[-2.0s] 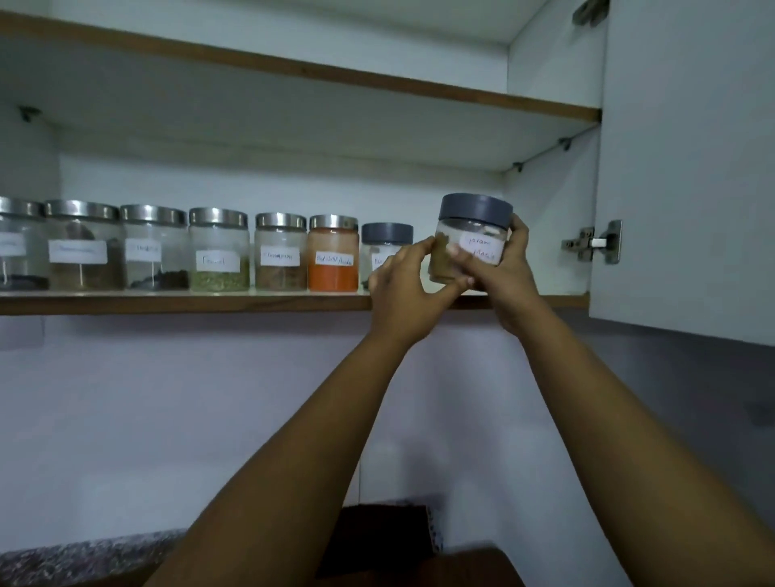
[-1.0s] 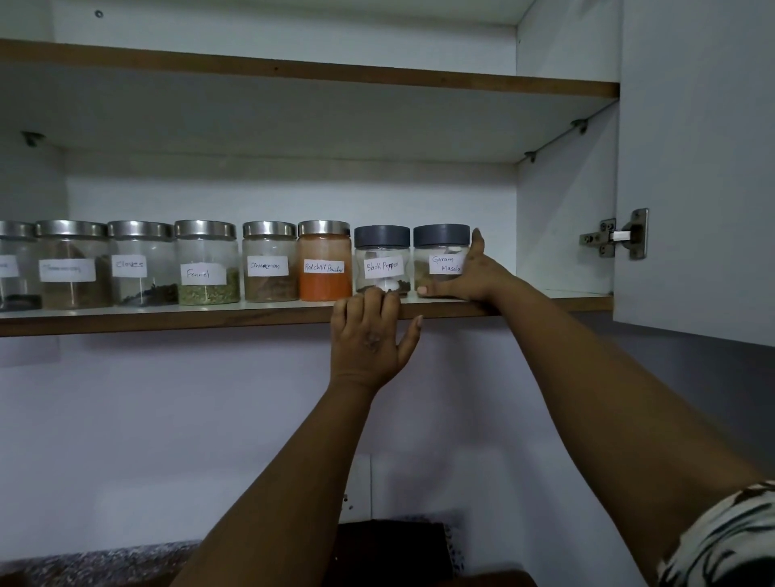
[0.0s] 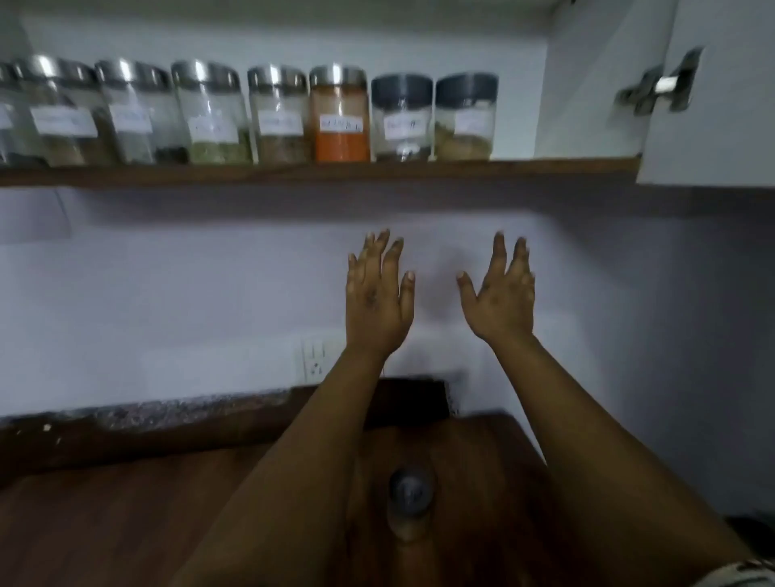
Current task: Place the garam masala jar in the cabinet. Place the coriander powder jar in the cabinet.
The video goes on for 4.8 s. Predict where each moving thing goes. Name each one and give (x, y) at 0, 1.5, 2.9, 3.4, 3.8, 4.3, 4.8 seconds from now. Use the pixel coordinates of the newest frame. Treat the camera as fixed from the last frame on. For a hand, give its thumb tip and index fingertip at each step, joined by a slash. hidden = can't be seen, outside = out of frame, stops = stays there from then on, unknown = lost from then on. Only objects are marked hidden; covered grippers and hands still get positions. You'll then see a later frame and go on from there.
grey-lidded coriander powder jar: (411, 502) (310, 439) (320, 378) (444, 278) (573, 88) (554, 107) (537, 113)
left hand: (406, 273)/(397, 243) (309, 451)/(323, 452) (344, 413)/(332, 383) (449, 311)/(430, 275) (553, 150)/(517, 107) (476, 139)/(459, 152) (474, 137)/(460, 155)
right hand: (462, 271)/(501, 234) (334, 412)/(338, 413) (341, 414)/(365, 364) (449, 322)/(480, 260) (562, 156)/(586, 94) (546, 144)/(555, 115) (532, 144)/(538, 123)

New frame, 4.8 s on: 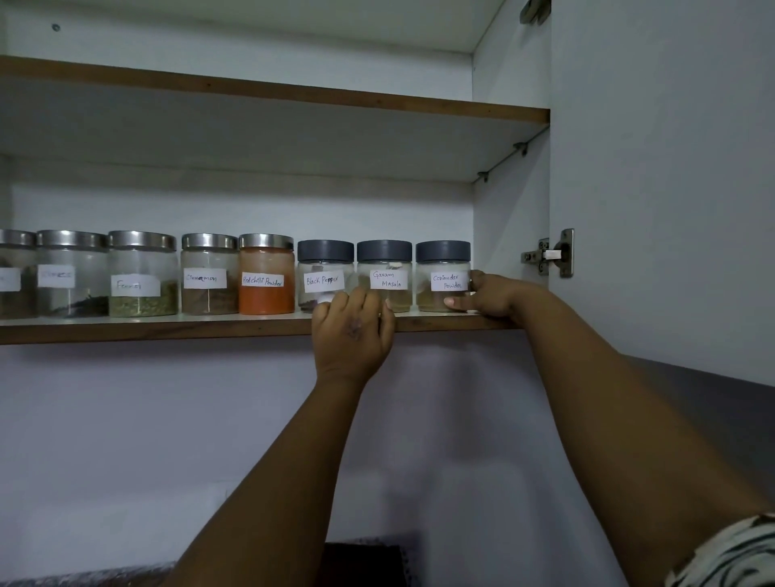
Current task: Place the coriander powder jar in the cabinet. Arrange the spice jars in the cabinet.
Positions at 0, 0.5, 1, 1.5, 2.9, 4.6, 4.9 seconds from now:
steel-lidded black pepper jar: outside outside outside outside outside (4, 278) outside
steel-lidded cinnamon jar: (16, 275) (16, 275) (16, 275) (16, 275) (3, 276) (55, 279) (64, 278)
left hand: (377, 300)/(368, 314) (376, 301)/(367, 313) (379, 302)/(368, 312) (380, 310)/(369, 318) outside outside/(4, 241) outside/(6, 187)
right hand: (444, 301)/(454, 279) (443, 302)/(457, 277) (448, 303)/(473, 277) (458, 308)/(462, 285) outside (39, 251)/(39, 243) outside/(16, 179)

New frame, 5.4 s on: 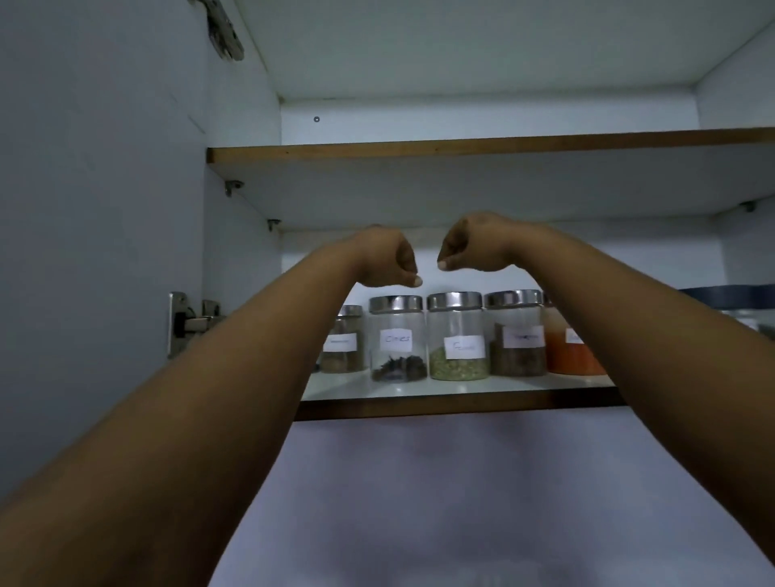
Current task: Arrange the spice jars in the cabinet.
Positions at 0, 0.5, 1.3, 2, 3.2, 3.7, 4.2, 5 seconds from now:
steel-lidded cloves jar: (397, 338) (395, 339) (388, 336) (387, 337) (383, 330) stops
steel-lidded fennel jar: (457, 335) (450, 337) (431, 337) (431, 337) (426, 331) stops
steel-lidded cinnamon jar: (517, 333) (517, 333) (517, 333) (517, 333) (517, 333) (508, 332) (484, 332) (485, 330)
red chilli powder jar: (572, 339) (572, 339) (572, 339) (572, 339) (572, 339) (558, 331) (530, 331) (539, 324)
left hand: (421, 277)/(414, 274) (404, 300)/(409, 294) (400, 310)/(398, 303) (391, 307)/(394, 300) (537, 282)/(533, 254) (507, 295)/(498, 293) (481, 300)/(475, 298) (508, 275)/(507, 252)
right hand: (439, 263)/(440, 261) (448, 288)/(442, 288) (432, 296)/(426, 294) (430, 301)/(426, 292) (592, 269)/(571, 254) (556, 293)/(547, 290) (526, 302)/(519, 300) (536, 281)/(519, 248)

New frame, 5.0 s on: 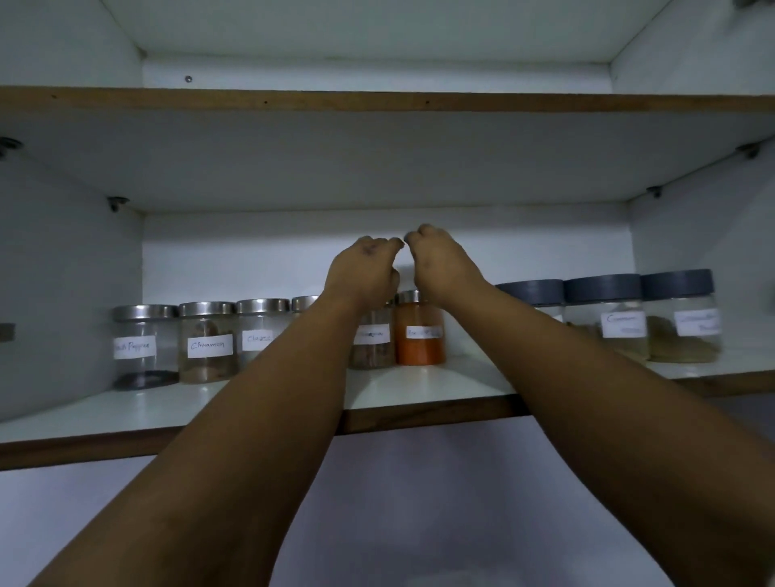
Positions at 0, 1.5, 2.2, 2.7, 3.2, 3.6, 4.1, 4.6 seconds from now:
grey-lidded garam masala jar: (608, 318) (569, 322) (540, 323) (543, 323) (582, 326) stops
grey-lidded coriander powder jar: (682, 316) (682, 316) (682, 316) (682, 316) (682, 316) (682, 316) (646, 319) (599, 320)
grey-lidded black pepper jar: (534, 305) (500, 325) (476, 327) (477, 326) (498, 328) (524, 330) stops
left hand: (394, 264)/(397, 238) (504, 292)/(494, 288) (477, 296)/(473, 293) (478, 296)/(474, 286) (575, 264)/(557, 273) (665, 352)/(643, 390) (655, 348)/(640, 383) (652, 349)/(637, 379)
right hand: (423, 270)/(407, 234) (558, 285)/(533, 287) (521, 299)/(499, 279) (518, 297)/(523, 295) (551, 257)/(537, 245) (654, 244)/(647, 226) (635, 282)/(627, 281) (587, 296)/(569, 291)

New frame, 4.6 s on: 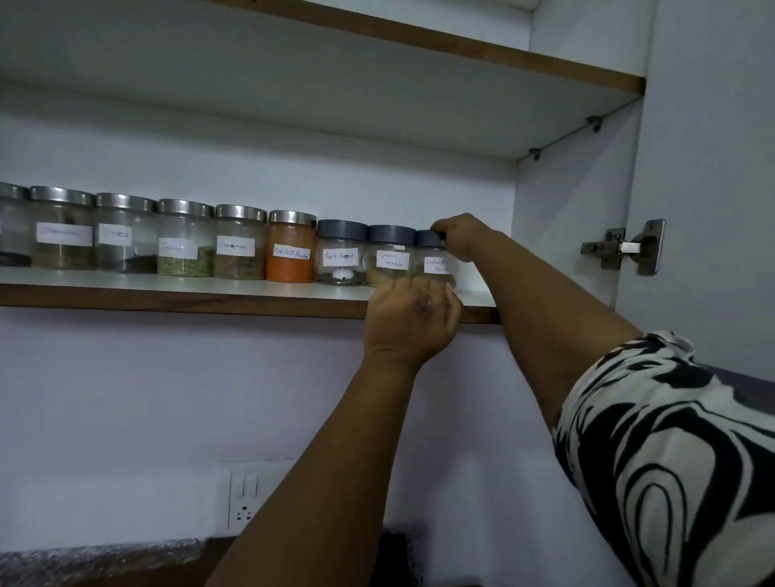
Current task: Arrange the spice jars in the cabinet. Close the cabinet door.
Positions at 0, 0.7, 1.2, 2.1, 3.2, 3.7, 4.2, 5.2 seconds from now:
wooden cabinet door with white mark: (708, 188) (708, 188) (708, 188) (708, 188) hidden outside (489, 80) (503, 38)
left hand: (438, 280)/(425, 304) (438, 281)/(426, 303) (437, 285)/(427, 308) (750, 361)/(697, 281) unknown
right hand: (447, 241)/(438, 236) (441, 246)/(447, 233) (460, 239)/(462, 190) outside unknown

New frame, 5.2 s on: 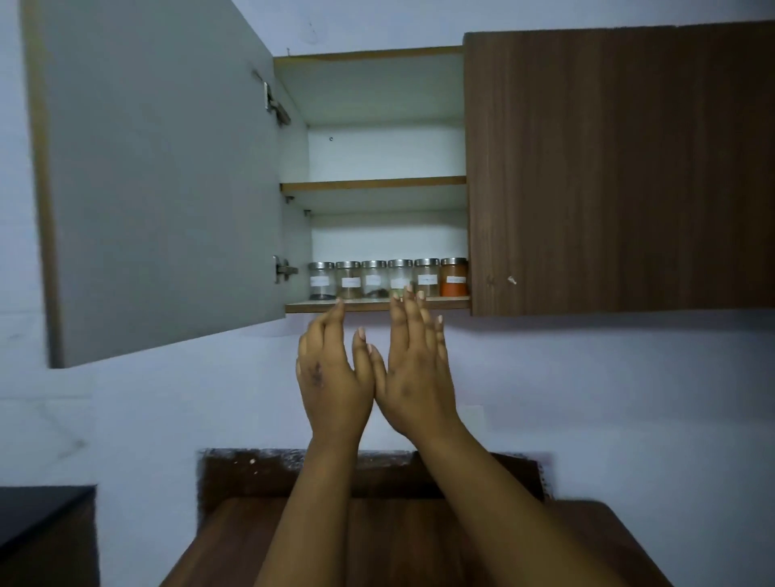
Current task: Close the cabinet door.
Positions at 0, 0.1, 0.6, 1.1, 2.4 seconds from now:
plain wooden cabinet door: (157, 169) (157, 169) (157, 169) (176, 177) (370, 215)
left hand: (354, 333)/(342, 304) (305, 329)/(289, 298) (17, 293)/outside (189, 310)/(199, 286) (460, 313)/(453, 287)
right hand: (375, 341)/(398, 293) (331, 340)/(361, 286) (91, 322)/(130, 253) (203, 312)/(226, 267) (469, 303)/(483, 277)

